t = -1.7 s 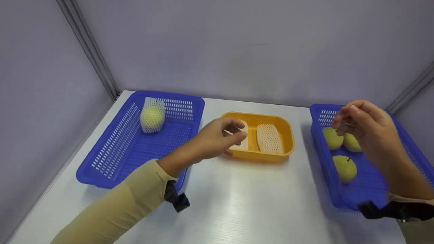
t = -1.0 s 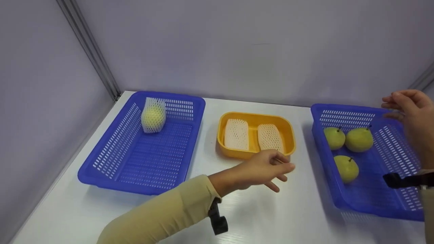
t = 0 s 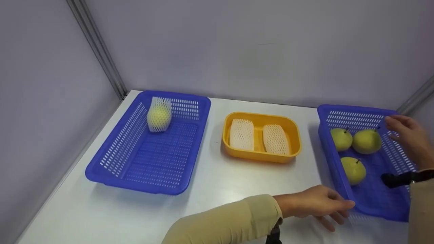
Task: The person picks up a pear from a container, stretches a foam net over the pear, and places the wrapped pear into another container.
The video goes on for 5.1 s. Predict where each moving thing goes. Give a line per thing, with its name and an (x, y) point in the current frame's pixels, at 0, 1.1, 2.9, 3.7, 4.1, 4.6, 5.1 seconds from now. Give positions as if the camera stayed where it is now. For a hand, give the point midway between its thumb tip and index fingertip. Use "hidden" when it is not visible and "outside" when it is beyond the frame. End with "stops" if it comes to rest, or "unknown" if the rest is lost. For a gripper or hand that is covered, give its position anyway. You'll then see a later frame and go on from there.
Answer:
yellow-green pear: (367, 142) hidden hidden (400, 125) (395, 125) (354, 139) (316, 151)
left hand: (348, 207) (353, 208) (353, 209) (347, 203) (321, 166) (295, 125) (295, 135)

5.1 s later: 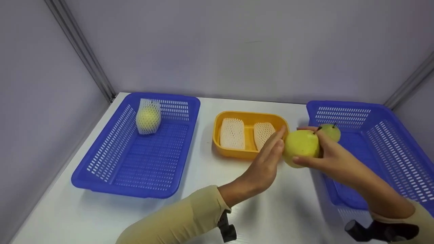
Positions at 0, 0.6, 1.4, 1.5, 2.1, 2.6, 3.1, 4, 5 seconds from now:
yellow-green pear: (301, 148) (285, 155) (266, 183) (264, 185) (257, 193) (254, 189) (254, 182) stops
left hand: (283, 132) (279, 144) (264, 174) (261, 178) (256, 187) (252, 183) (252, 176) (233, 148) (234, 149)
right hand: (296, 141) (289, 151) (269, 176) (267, 179) (259, 187) (258, 184) (257, 178) (258, 177) (263, 164)

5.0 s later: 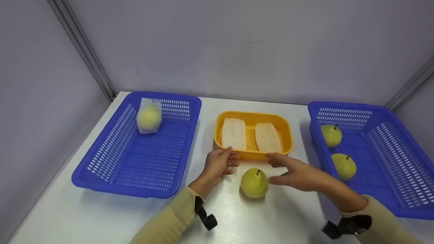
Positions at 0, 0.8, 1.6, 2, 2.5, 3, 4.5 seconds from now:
white foam net sleeve: (268, 138) (268, 138) (267, 136) (266, 133) (272, 124) (275, 117) (257, 144)
left hand: (236, 149) (236, 150) (236, 149) (237, 150) (236, 149) (237, 152) (244, 147)
right hand: (265, 164) (271, 135) (270, 146) (271, 138) (278, 129) (285, 128) (263, 150)

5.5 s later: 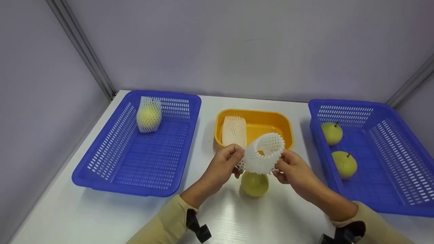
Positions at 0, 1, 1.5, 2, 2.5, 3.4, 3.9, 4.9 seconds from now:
yellow-green pear: (255, 182) (255, 182) (255, 182) (256, 182) (255, 183) (255, 184) (255, 179) (259, 159)
white foam net sleeve: (262, 154) (259, 169) (259, 168) (258, 172) (255, 178) (255, 181) (254, 177) (259, 157)
left hand: (246, 153) (244, 165) (251, 168) (253, 177) (248, 182) (252, 177) (253, 171) (256, 151)
right hand: (270, 159) (269, 172) (263, 170) (260, 177) (259, 182) (258, 178) (258, 173) (269, 155)

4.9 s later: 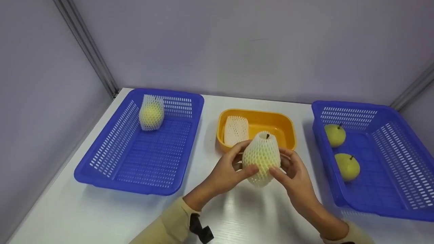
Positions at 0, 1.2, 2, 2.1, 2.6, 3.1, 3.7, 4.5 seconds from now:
left hand: (259, 151) (254, 148) (256, 149) (256, 149) (251, 145) (255, 149) stops

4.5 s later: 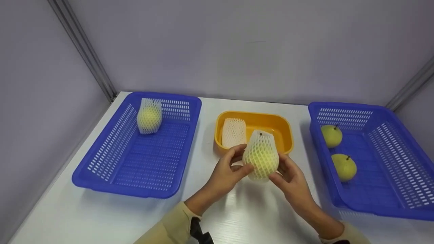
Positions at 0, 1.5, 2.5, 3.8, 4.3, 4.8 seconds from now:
yellow-green pear: (260, 158) (263, 167) (258, 168) (204, 152) (155, 110) (141, 92)
white foam net sleeve: (260, 156) (263, 168) (258, 164) (203, 149) (153, 106) (140, 89)
left hand: (252, 153) (256, 164) (256, 161) (202, 143) (156, 106) (142, 88)
right hand: (269, 159) (266, 165) (265, 162) (231, 154) (194, 189) (172, 194)

